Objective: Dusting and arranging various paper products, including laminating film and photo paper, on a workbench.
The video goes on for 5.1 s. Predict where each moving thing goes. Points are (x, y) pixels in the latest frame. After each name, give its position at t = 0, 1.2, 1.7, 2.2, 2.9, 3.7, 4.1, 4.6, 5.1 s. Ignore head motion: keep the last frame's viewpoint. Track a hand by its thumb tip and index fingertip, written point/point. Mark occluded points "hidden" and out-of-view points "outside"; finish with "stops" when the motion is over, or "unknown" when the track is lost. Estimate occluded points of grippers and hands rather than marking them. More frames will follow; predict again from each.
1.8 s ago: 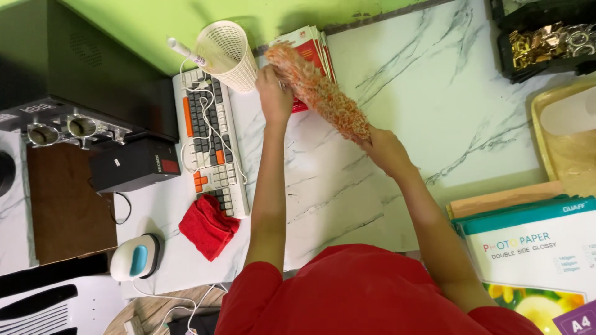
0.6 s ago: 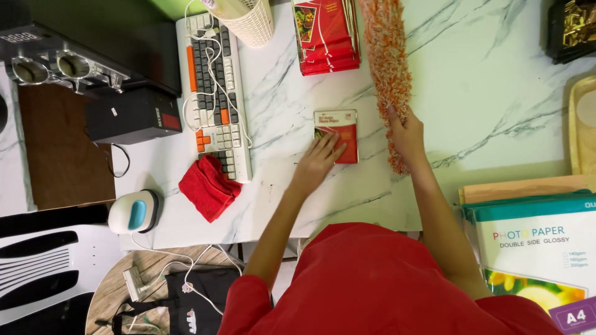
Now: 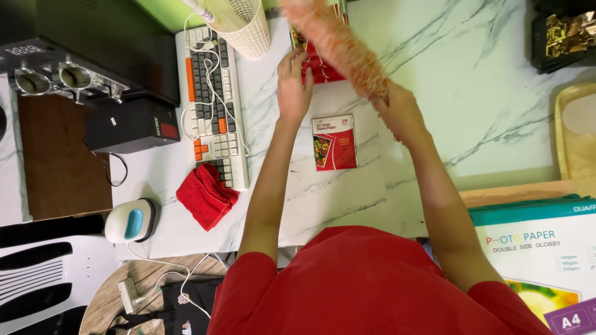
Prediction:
orange and white fluffy duster: (345, 54) (341, 76) (386, 110) (361, 89) (341, 54) (317, 45) (348, 57) (323, 63) (339, 71)
small red photo paper pack: (312, 39) (303, 73) (331, 154) (339, 144) stops
small red photo paper pack: hidden hidden (318, 37) (318, 37) (318, 37) (326, 14) (305, 28) (316, 18) (304, 49)
left hand: (308, 70)/(304, 54) (301, 85)/(303, 70) (324, 170)/(341, 155) (328, 106)/(327, 86) (328, 58)/(313, 26) (313, 56)/(304, 34) (321, 52)/(317, 40) (303, 37)/(293, 41) (301, 73)/(298, 64)
right hand: (373, 97)/(377, 96) (367, 141)/(366, 135) (387, 148)/(388, 140) (366, 142)/(369, 136) (368, 98)/(377, 85) (349, 120)/(354, 110) (360, 117)/(364, 111) (351, 131)/(354, 122) (369, 135)/(370, 125)

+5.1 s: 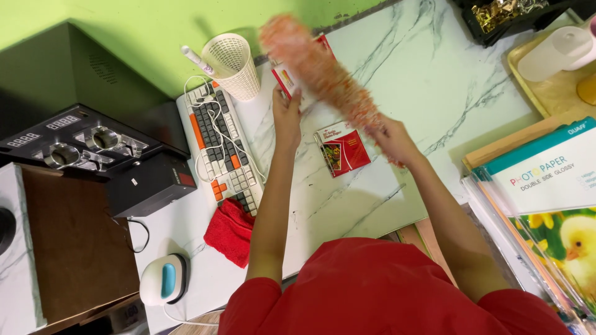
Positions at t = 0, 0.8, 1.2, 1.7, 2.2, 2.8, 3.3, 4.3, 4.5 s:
orange and white fluffy duster: (328, 82) (375, 75) (368, 75) (361, 54) (367, 61) (364, 81) (395, 79) (337, 79) (358, 71)
small red photo paper pack: (296, 70) (353, 151) (350, 149) (350, 149) (350, 149) (350, 149) hidden hidden hidden
small red photo paper pack: hidden (312, 68) (313, 65) (310, 47) (307, 53) (306, 74) (346, 133) (349, 150) (349, 150)
left hand: (296, 92)/(291, 86) (347, 144)/(346, 122) (315, 85)/(314, 64) (295, 59)/(301, 51) (301, 80)/(309, 57) (293, 88)/(302, 67) (339, 151)/(352, 134) (317, 87)/(282, 57) (320, 87)/(302, 58)
right hand: (369, 127)/(367, 120) (384, 114)/(383, 115) (381, 115)/(379, 115) (370, 98)/(371, 92) (384, 104)/(384, 100) (398, 120)/(404, 121) (410, 116)/(418, 113) (371, 103)/(376, 104) (376, 96)/(385, 95)

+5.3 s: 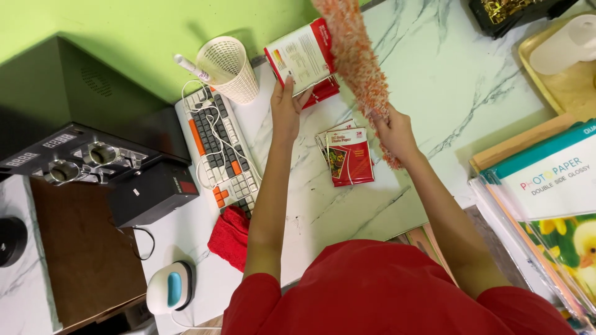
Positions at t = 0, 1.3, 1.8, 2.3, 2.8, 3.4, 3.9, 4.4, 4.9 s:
orange and white fluffy duster: (360, 67) (346, 82) (360, 68) (350, 67) (401, 77) (371, 85) (326, 67) (368, 66) (345, 63)
small red photo paper pack: (300, 57) (350, 153) (350, 153) (350, 153) (350, 153) hidden hidden hidden hidden
small red photo paper pack: hidden (295, 67) (299, 69) (292, 59) (348, 103) (355, 152) (350, 147) stops
medium red photo paper pack: hidden hidden hidden hidden (300, 61) (300, 61) (300, 61) (302, 68) (288, 54)
left hand: (288, 78)/(294, 68) (303, 95)/(301, 84) (306, 92)/(294, 74) (280, 81)/(290, 72) (325, 124)/(326, 104) (337, 150)/(341, 133) (311, 86)/(278, 56) (310, 95)/(301, 76) (273, 71)/(280, 60)
right hand: (373, 113)/(375, 108) (375, 111)/(380, 105) (379, 103)/(384, 100) (370, 113)/(371, 108) (407, 112)/(410, 110) (387, 123)/(391, 124) (364, 92)/(370, 93) (386, 96)/(394, 96) (371, 104)/(372, 102)

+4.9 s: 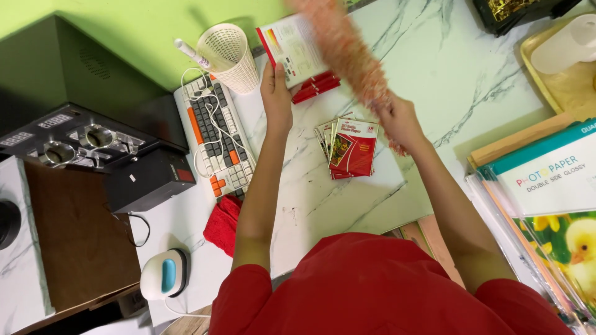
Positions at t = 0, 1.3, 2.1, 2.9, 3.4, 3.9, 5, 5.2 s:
orange and white fluffy duster: (351, 61) (334, 88) (318, 69) (355, 67) (335, 73) (342, 64) (310, 71) (358, 52)
medium red photo paper pack: (293, 49) (298, 159) (298, 159) (298, 159) hidden hidden hidden hidden
medium red photo paper pack: hidden (301, 54) (294, 51) (278, 102) (292, 152) (300, 161) stops
medium red photo paper pack: hidden hidden hidden (296, 60) (296, 60) (296, 60) (301, 44) (296, 59)
left hand: (278, 66)/(286, 55) (306, 105)/(294, 85) (285, 73)/(282, 65) (268, 129)/(266, 113) (310, 177)/(311, 165) (314, 91)/(307, 67) (287, 80)/(286, 76) (285, 93)/(280, 90)
right hand: (376, 103)/(377, 101) (370, 110)/(372, 108) (366, 117)/(367, 114) (376, 107)/(380, 103) (361, 109)/(367, 108) (365, 101)/(371, 100) (361, 124)/(363, 116) (383, 105)/(387, 100)

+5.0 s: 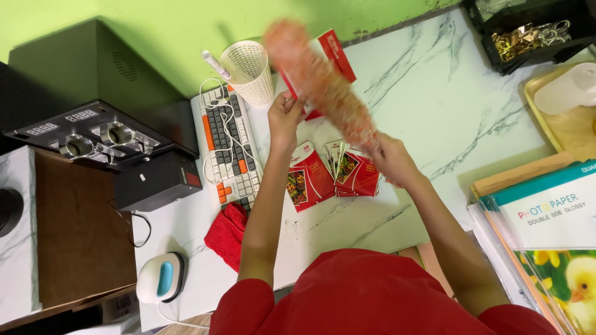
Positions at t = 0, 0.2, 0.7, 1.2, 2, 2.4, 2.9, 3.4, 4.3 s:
orange and white fluffy duster: (324, 91) (372, 79) (342, 130) (364, 96) (343, 98) (371, 88) (381, 73) (365, 95) (352, 94)
medium red photo paper pack: (319, 65) (312, 78) (306, 109) (300, 167) (309, 176) (309, 176) (309, 176) (309, 176) hidden
medium red photo paper pack: hidden (315, 78) (315, 78) (315, 78) (315, 78) (319, 76) (335, 63) (301, 111) (302, 176)
left hand: (301, 97)/(300, 94) (298, 109)/(293, 106) (276, 131)/(282, 121) (291, 188)/(296, 181) (327, 113)/(318, 91) (319, 107)/(321, 91) (319, 75)/(326, 69) (286, 131)/(286, 118) (312, 138)/(311, 125)
right hand: (368, 147)/(370, 139) (391, 131)/(395, 127) (395, 158)/(394, 156) (387, 128)/(396, 129) (374, 121)/(378, 116) (387, 117)/(392, 116) (391, 108)/(393, 105) (382, 129)/(386, 124) (381, 121)/(385, 115)

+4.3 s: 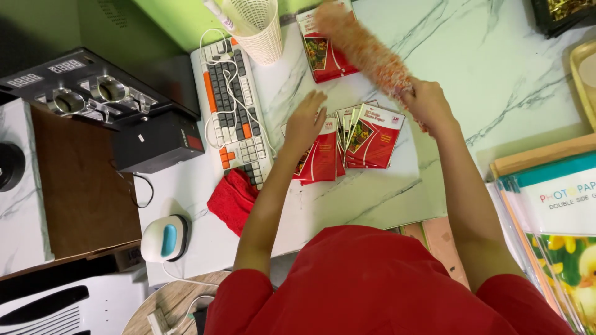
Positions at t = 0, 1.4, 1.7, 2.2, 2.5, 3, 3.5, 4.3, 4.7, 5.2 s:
orange and white fluffy duster: (371, 61) (347, 73) (383, 65) (364, 79) (370, 44) (394, 46) (356, 60) (537, 108) (512, 108) (424, 69)
medium red photo paper pack: (328, 45) (312, 57) (312, 106) (317, 146) stops
large red photo paper pack: hidden hidden (331, 43) (331, 43) (331, 43) (334, 38) (352, 28) (467, 123) (449, 153) (440, 146)
left hand: (325, 109)/(324, 94) (295, 72)/(301, 65) (292, 132)/(296, 114) (326, 154)/(325, 142) (336, 98)/(333, 80) (340, 74)/(335, 45) (320, 42)/(328, 36) (455, 144)/(479, 123) (435, 185)/(457, 170) (387, 94)/(388, 88)
right hand: (401, 91)/(406, 85) (401, 115)/(402, 107) (408, 107)/(411, 101) (396, 109)/(403, 103) (394, 80)/(398, 75) (414, 82)/(420, 76) (402, 110)/(402, 102) (520, 152)/(531, 148) (502, 155)/(511, 158) (439, 126)/(448, 125)

